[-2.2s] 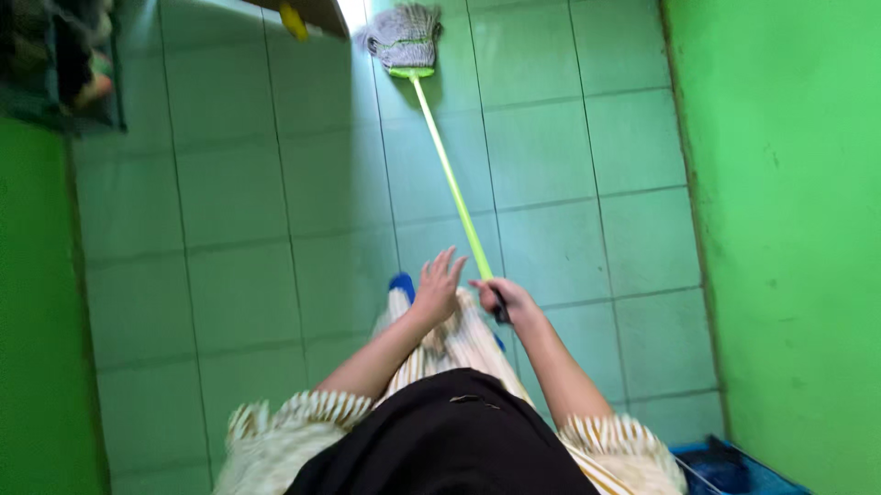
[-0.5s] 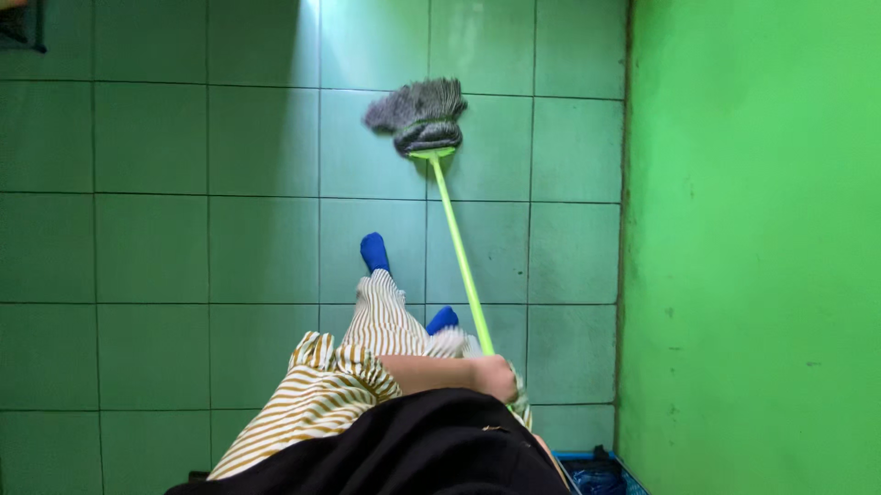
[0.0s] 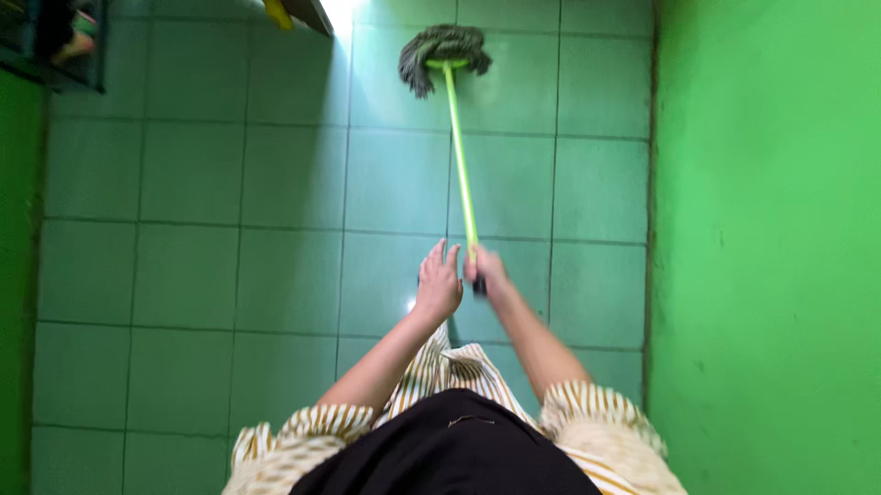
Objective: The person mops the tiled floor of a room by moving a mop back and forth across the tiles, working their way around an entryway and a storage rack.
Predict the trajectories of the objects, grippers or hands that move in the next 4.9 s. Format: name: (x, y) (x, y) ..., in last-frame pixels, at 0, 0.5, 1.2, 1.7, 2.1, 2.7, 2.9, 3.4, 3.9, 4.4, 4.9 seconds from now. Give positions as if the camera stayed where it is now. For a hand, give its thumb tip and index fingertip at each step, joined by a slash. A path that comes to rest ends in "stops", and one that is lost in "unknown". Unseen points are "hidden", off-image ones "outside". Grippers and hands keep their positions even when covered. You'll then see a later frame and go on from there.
string mop with lime green handle: (458, 151) (466, 112) (474, 171) (516, 114) (530, 228) (511, 77) (518, 89) (518, 222) (559, 112) (543, 241) (563, 199)
left hand: (459, 279)/(457, 246) (512, 273)/(500, 235) (508, 278)/(517, 256) (512, 263)/(507, 217) (558, 352)/(550, 343) (469, 254)/(465, 213) (480, 248)/(481, 207) (518, 340)/(516, 335) (497, 245)/(514, 198) (510, 346)/(521, 348) (504, 282)/(528, 262)
right hand: (471, 240)/(467, 256) (491, 226)/(484, 226) (468, 252)/(467, 258) (542, 204)/(542, 214) (528, 343)/(530, 358) (493, 133)/(499, 142) (520, 162)/(523, 177) (507, 358)/(506, 370) (544, 210)/(535, 218) (533, 403)/(505, 402) (515, 311)/(502, 327)

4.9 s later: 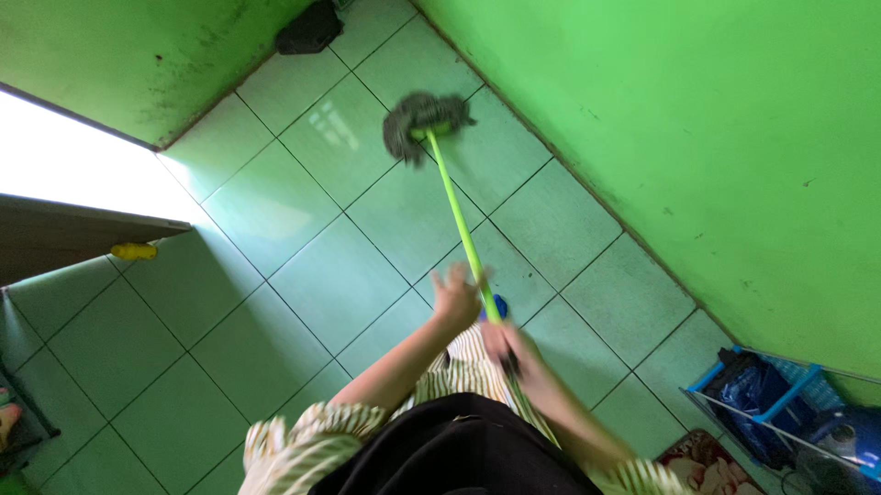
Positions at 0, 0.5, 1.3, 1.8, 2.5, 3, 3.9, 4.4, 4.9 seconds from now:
string mop with lime green handle: (457, 214) (441, 151) (445, 158) (471, 270) (478, 351) (453, 223) (420, 284) (407, 319) (431, 304)
left hand: (478, 304)/(481, 273) (484, 319)/(467, 281) (481, 284)/(474, 251) (507, 412)/(520, 380) (492, 453)/(495, 413) (399, 430)/(400, 386) (410, 358)/(415, 341) (410, 431)/(413, 403) (407, 397)/(430, 379)
right hand: (501, 327)/(504, 347) (476, 242)/(471, 249) (470, 233)/(462, 238) (508, 405)/(503, 417) outside/(502, 472) (463, 322)/(466, 308) (400, 403)/(407, 392) (376, 467)/(382, 459) (388, 422)/(404, 403)

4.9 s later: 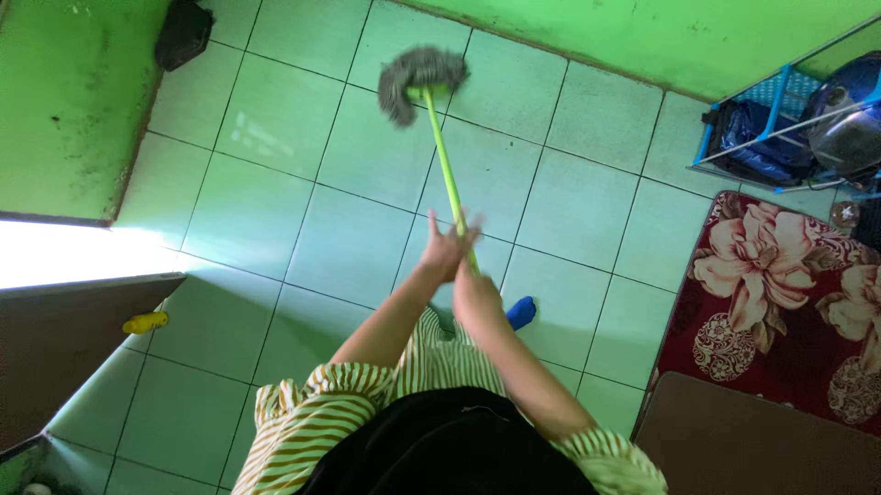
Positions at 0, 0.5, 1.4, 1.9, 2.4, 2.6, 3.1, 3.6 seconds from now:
string mop with lime green handle: (445, 162) (451, 168) (466, 148) (522, 347) (513, 260) (512, 180) (543, 296) (540, 319)
left hand: (469, 265)/(480, 238) (477, 278)/(478, 239) (454, 285)/(449, 238) (551, 441)/(553, 437) (515, 335)/(521, 311) (480, 323)/(476, 285) (567, 401)/(564, 378) (543, 420)/(543, 414)
right hand: (467, 284)/(471, 263) (483, 300)/(485, 296) (488, 254)/(492, 238) outside/(579, 485) (522, 389)/(526, 367) (513, 285)/(516, 273) (569, 433)/(567, 402) (535, 475)/(544, 445)

